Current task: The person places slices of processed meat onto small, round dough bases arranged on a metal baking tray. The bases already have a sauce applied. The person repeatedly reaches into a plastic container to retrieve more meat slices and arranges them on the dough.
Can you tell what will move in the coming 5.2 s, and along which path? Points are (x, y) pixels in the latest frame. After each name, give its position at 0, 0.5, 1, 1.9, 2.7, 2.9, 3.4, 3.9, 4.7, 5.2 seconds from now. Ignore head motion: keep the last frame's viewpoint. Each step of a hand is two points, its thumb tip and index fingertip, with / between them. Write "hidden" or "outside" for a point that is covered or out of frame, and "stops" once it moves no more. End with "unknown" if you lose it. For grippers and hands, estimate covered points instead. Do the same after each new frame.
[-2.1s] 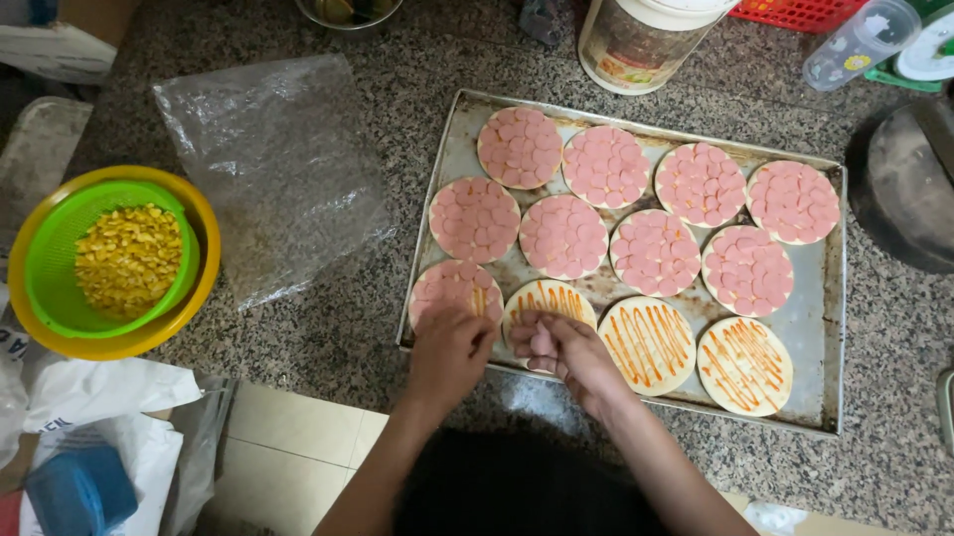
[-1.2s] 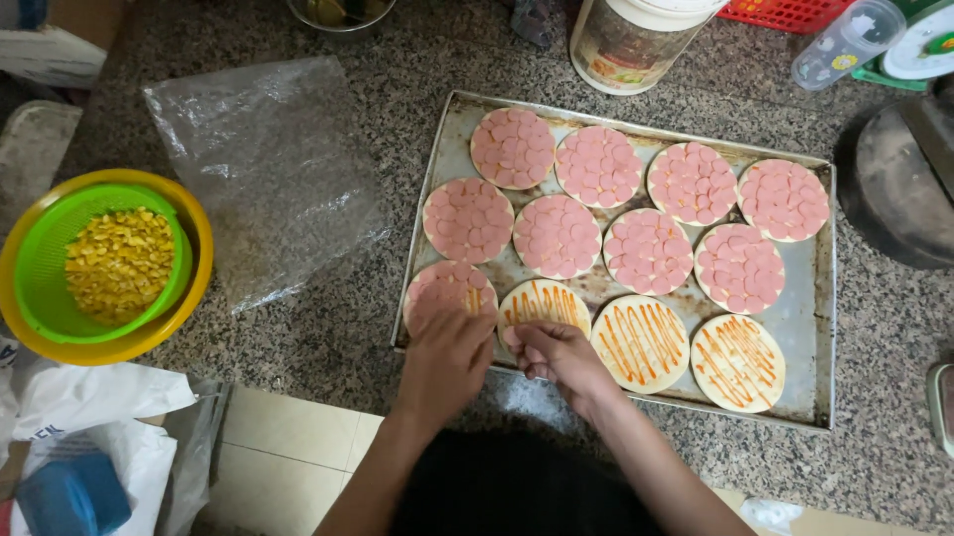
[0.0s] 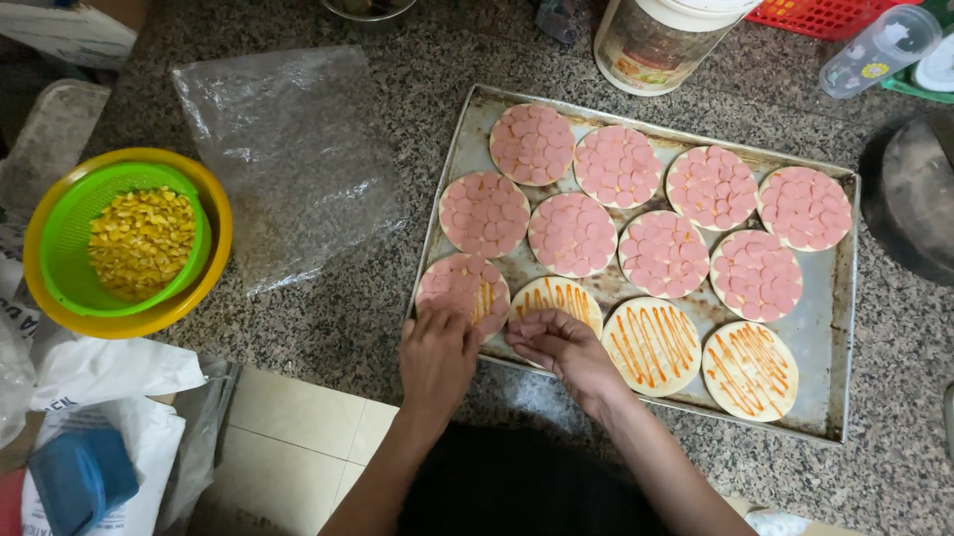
handful of pink meat slices: (531, 337) (527, 330) (529, 333) (529, 335) (539, 309) (539, 310) (533, 310) (529, 311) (526, 320) (508, 331)
left hand: (479, 326)/(468, 332) (520, 318)/(521, 309) (510, 321)/(511, 324) (504, 322)/(505, 330) (475, 287)/(468, 290) (489, 284)/(480, 295) (484, 271)/(473, 298) (498, 287)/(490, 302) (483, 292)/(470, 305) (461, 298)/(455, 304)
right hand: (529, 337)/(520, 322) (524, 321)/(515, 315) (529, 317)/(516, 322) (522, 325)/(514, 330) (546, 302)/(537, 302) (548, 303)/(537, 303) (543, 302)/(533, 299) (528, 305)/(519, 300) (530, 314)/(526, 313) (508, 327)/(501, 317)

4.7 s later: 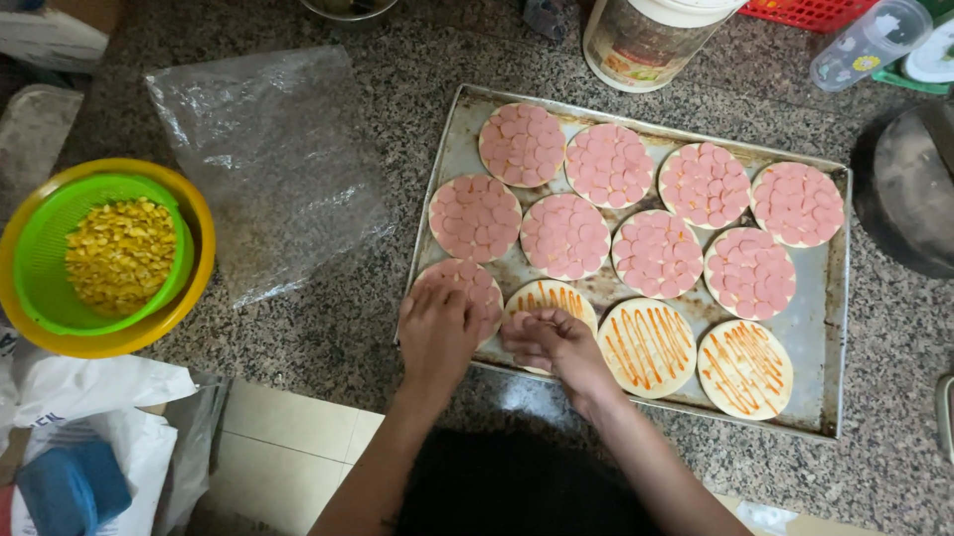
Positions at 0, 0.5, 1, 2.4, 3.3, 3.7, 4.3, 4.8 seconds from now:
handful of pink meat slices: (522, 325) (503, 337) (513, 336) hidden hidden hidden hidden hidden
handful of pink meat slices: hidden hidden hidden hidden outside outside (930, 402) (724, 350)
left hand: (477, 299)/(465, 312) (454, 306)/(448, 311) (467, 310)/(461, 318) outside outside outside outside (707, 364)/(706, 358)
right hand: (525, 318)/(521, 317) (503, 333)/(496, 323) (517, 328)/(509, 325) outside/(901, 317) outside outside (915, 391)/(871, 363) (739, 350)/(709, 335)

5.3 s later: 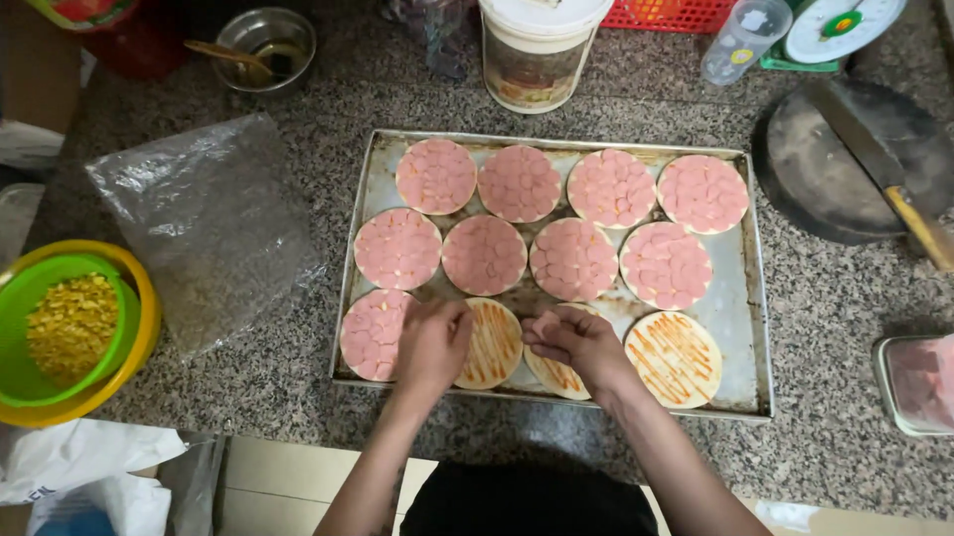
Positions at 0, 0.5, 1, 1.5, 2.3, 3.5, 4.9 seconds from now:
handful of pink meat slices: (544, 325) (539, 330) (534, 324) (529, 323) (512, 330) (526, 331) (536, 330)
left hand: (473, 314)/(471, 315) (480, 302)/(472, 307) (478, 302)/(470, 310) (483, 303)/(465, 305) (504, 330)/(495, 328) (489, 322)/(478, 330) (457, 339)/(451, 345)
right hand: (542, 327)/(535, 313) (540, 314)/(535, 314) (533, 320)/(528, 309) (529, 323)/(525, 311) (514, 324)/(510, 309) (535, 318)/(523, 315) (537, 320)/(530, 316)

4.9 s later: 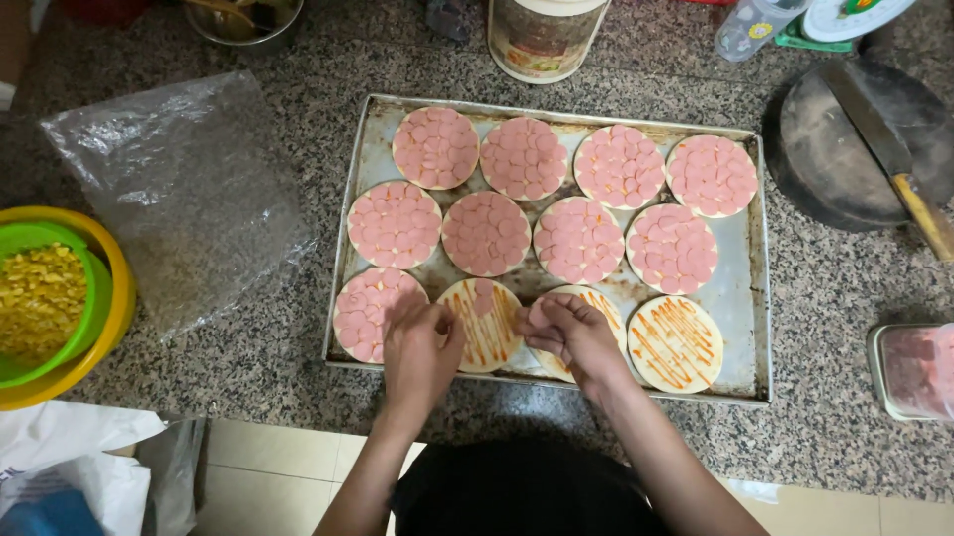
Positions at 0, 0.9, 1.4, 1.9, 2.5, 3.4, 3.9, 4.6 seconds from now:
handful of pink meat slices: (540, 314) (539, 319) (529, 325) (533, 325) (538, 328) (515, 349) (512, 342) (534, 336)
left hand: (459, 322)/(452, 329) (480, 314)/(471, 330) (529, 329)/(521, 326) (457, 321)/(453, 328) (476, 339)/(465, 350) (512, 335)/(502, 337) (512, 354)/(497, 356) (479, 360)/(474, 359)
right hand: (541, 304)/(533, 299) (543, 302)/(536, 311) (534, 310)/(521, 305) (538, 314)/(524, 307) (540, 317)/(530, 316) (509, 340)/(500, 329) (516, 328)/(508, 325) (523, 339)/(519, 314)

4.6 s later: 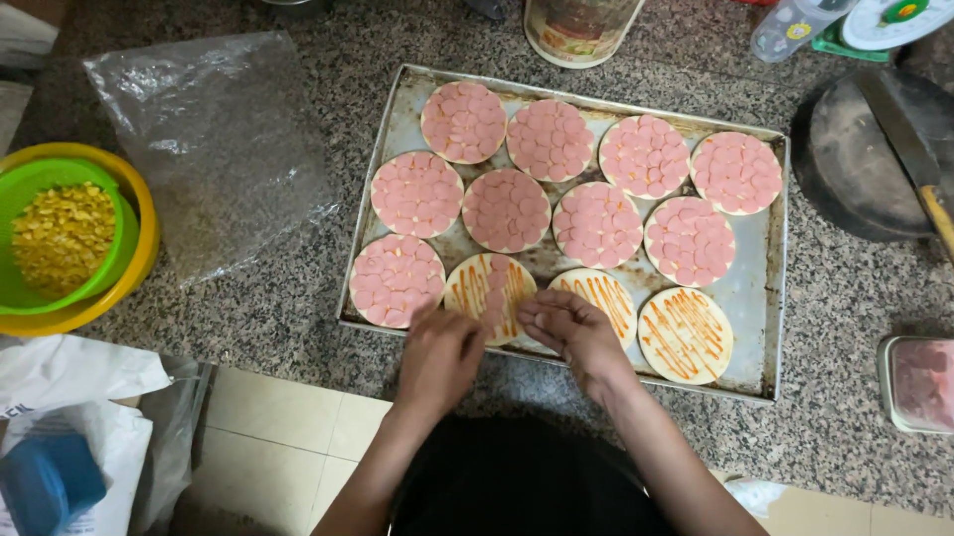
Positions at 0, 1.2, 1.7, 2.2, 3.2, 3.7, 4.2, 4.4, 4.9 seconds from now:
handful of pink meat slices: (546, 319) (551, 300) (557, 287) (540, 287) (526, 292) (531, 292) (526, 290) (525, 290) (518, 291)
left hand: (491, 336)/(486, 335) (465, 277)/(460, 279) (488, 257)/(473, 260) (487, 261)/(469, 261) (462, 265)/(456, 266) (467, 268)/(457, 268) (464, 266)/(452, 265) (467, 272)/(466, 267) (499, 272)/(500, 267)
right hand: (535, 320)/(533, 296) (545, 300)/(536, 278) (551, 290)/(544, 272) (541, 287)/(536, 282) (528, 287)/(518, 283) (534, 289)/(526, 285) (535, 284)/(523, 284) stops

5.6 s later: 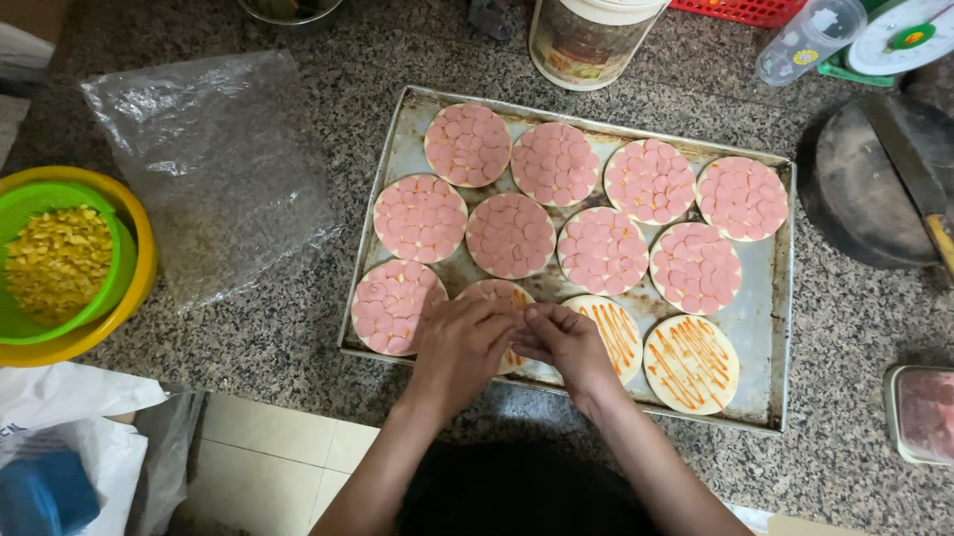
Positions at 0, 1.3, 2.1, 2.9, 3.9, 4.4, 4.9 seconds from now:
handful of pink meat slices: (523, 320) (531, 329) (512, 336) (515, 338) hidden hidden hidden
left hand: (520, 323)/(519, 322) (461, 307)/(446, 315) (439, 312)/(436, 315) (450, 324)/(439, 325) (577, 395)/(592, 365) outside/(889, 478) outside
right hand: (526, 314)/(519, 313) (529, 326)/(525, 315) (504, 335)/(498, 326) (514, 329)/(506, 326) (583, 283)/(543, 282) (876, 400)/(814, 341) outside

